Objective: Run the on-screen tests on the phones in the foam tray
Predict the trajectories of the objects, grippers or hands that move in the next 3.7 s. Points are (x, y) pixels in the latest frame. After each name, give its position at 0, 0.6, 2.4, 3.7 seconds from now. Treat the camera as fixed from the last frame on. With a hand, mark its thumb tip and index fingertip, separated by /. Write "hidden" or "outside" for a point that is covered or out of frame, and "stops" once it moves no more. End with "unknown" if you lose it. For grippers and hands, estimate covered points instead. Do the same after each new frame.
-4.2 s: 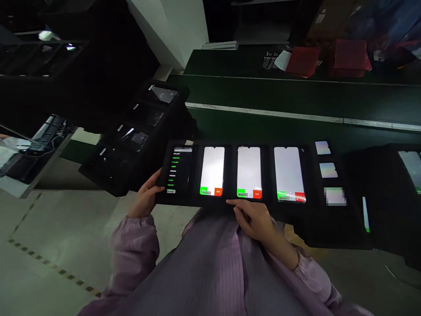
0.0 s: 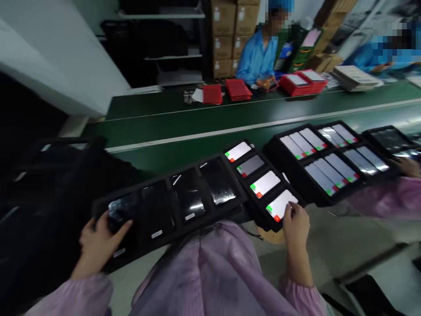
left hand: (128, 217)/(104, 210) (130, 210)/(92, 208) unknown
right hand: (280, 203)/(277, 204) (157, 213)/(159, 197) (219, 177)/(218, 175) (213, 179)/(211, 175)

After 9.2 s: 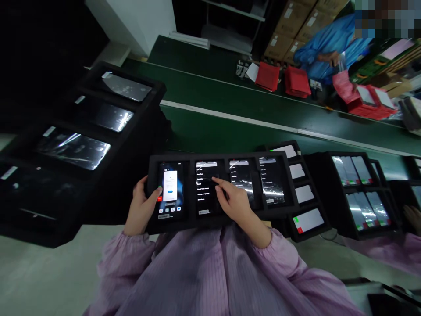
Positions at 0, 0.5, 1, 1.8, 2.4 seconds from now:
right hand: (216, 186)/(208, 183) (222, 182)/(215, 176) (260, 177)/(253, 174) (240, 189)/(231, 185) (235, 197)/(224, 196)

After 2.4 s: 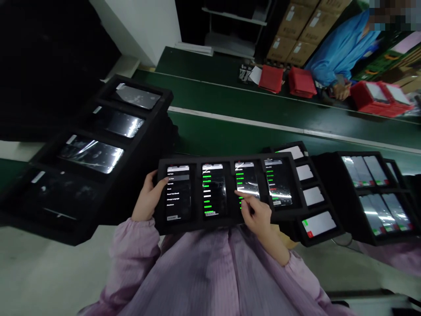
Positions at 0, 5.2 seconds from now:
right hand: (241, 199)/(230, 198) (224, 209)/(215, 206)

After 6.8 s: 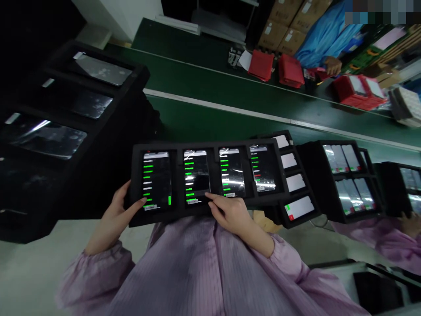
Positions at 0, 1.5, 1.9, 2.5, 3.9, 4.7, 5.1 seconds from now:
black foam tray of four phones: (214, 176) (210, 189) (280, 168) (301, 177) stops
black foam tray of four phones: hidden hidden (203, 184) hidden (207, 176) stops
right hand: (210, 203)/(203, 203) (281, 186)/(278, 193) (341, 223)/(327, 222) (319, 207)/(319, 210) (226, 180)/(228, 180) (253, 176)/(256, 178) (258, 180)/(261, 184)

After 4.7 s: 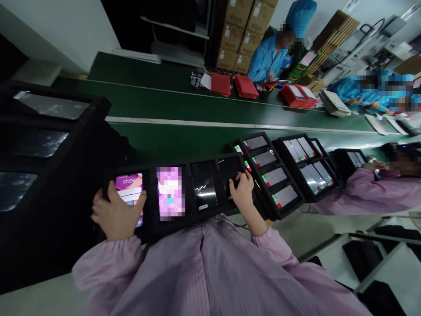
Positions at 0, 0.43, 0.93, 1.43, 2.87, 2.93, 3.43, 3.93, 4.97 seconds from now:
left hand: (142, 188)/(108, 180) (130, 196)/(102, 186) (120, 209)/(100, 203) (119, 205)/(110, 202) (120, 225)/(99, 208) (120, 225)/(99, 207) (126, 215)/(107, 203) (123, 214)/(100, 202) (115, 207)/(97, 199)
right hand: (230, 178)/(233, 179) (234, 181)/(238, 183) (238, 194)/(235, 194) (205, 207)/(203, 204) (173, 217)/(170, 209) (173, 215)/(169, 206) (206, 210)/(200, 209) (210, 201)/(205, 197) (239, 191)/(233, 189)

